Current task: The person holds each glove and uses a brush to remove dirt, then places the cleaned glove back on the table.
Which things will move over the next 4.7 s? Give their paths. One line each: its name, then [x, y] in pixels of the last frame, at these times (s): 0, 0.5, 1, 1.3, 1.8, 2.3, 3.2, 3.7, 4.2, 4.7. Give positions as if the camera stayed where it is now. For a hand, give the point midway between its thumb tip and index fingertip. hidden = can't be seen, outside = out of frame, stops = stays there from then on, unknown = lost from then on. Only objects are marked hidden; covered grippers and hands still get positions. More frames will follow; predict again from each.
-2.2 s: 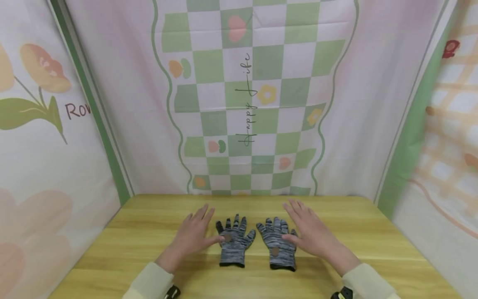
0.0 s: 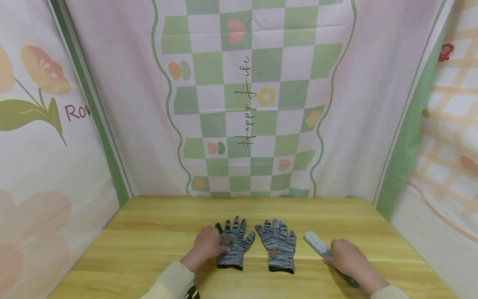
gray striped knit glove: [233, 246] [232, 245] [231, 246] [230, 246] [233, 247] [236, 250] [239, 250] [241, 246] [243, 240] [243, 239]
blue-gray scrub brush: [329, 257] [330, 258] [330, 258] [331, 258] [331, 258] [332, 258] [328, 246] [305, 235] [281, 240] [267, 241]
brown clump of dirt: [227, 240] [226, 241] [226, 239] [225, 237] [227, 237] [230, 240] [235, 239] [237, 237] [239, 233] [238, 233]
left hand: [233, 248] [232, 249] [232, 247] [230, 244] [233, 243] [237, 244] [241, 245] [244, 244] stops

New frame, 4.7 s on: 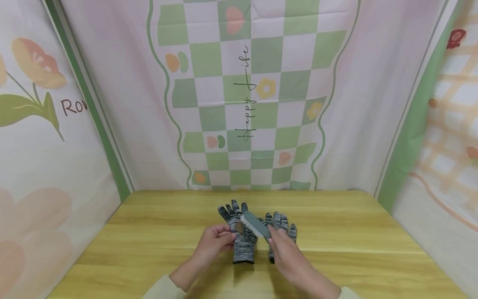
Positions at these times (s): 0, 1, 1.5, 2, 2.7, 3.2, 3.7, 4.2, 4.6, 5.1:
gray striped knit glove: [243, 233] [238, 238] [236, 237] [237, 237] [236, 238] [236, 240] [236, 237] [238, 241] stops
right hand: [278, 233] [273, 241] [279, 242] [273, 241] [270, 247] [275, 250] [280, 246] [273, 252] stops

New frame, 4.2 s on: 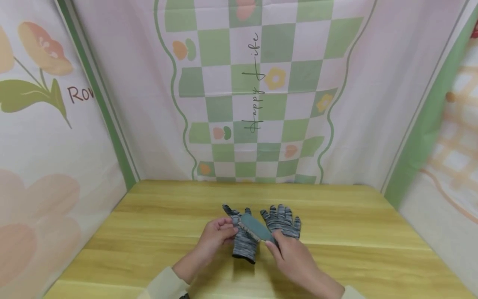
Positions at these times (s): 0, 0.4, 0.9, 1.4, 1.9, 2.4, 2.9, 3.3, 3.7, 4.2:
blue-gray scrub brush: [270, 238] [270, 237] [271, 238] [273, 239] [277, 235] [269, 236] [270, 238] [276, 238] [275, 229] [268, 235]
right hand: [279, 245] [280, 245] [280, 245] [283, 246] [287, 244] [279, 244] [280, 244] [286, 244] [284, 236] [279, 242]

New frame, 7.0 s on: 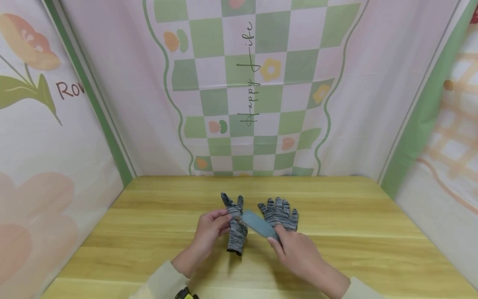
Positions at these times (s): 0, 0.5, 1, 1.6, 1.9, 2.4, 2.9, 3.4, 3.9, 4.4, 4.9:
blue-gray scrub brush: [272, 233] [279, 224] [268, 227] [268, 233] [271, 233] [275, 233] [268, 224] [266, 229] [270, 234] [276, 237] [269, 224]
brown clump of dirt: [241, 221] [240, 220] [241, 222] [243, 224] [243, 225] [242, 227] [249, 240] [256, 255] [264, 271] stops

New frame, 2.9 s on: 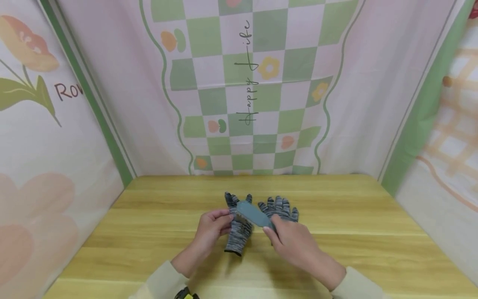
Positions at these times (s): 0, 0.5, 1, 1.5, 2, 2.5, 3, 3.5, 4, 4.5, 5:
blue-gray scrub brush: [267, 223] [266, 228] [269, 233] [275, 236] [269, 223] [263, 230] [268, 233] [275, 227] [266, 225] [265, 232] [268, 233]
brown clump of dirt: [247, 240] [254, 254] [261, 270] stops

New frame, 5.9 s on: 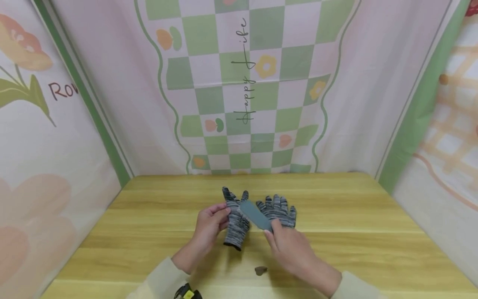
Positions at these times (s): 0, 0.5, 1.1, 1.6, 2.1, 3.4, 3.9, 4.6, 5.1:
blue-gray scrub brush: [268, 226] [263, 233] [265, 237] [274, 232] [262, 226] [269, 234] [269, 219] [264, 225] [265, 228]
right hand: [278, 234] [274, 241] [276, 245] [284, 238] [272, 234] [281, 240] [278, 227] [274, 232] [276, 235]

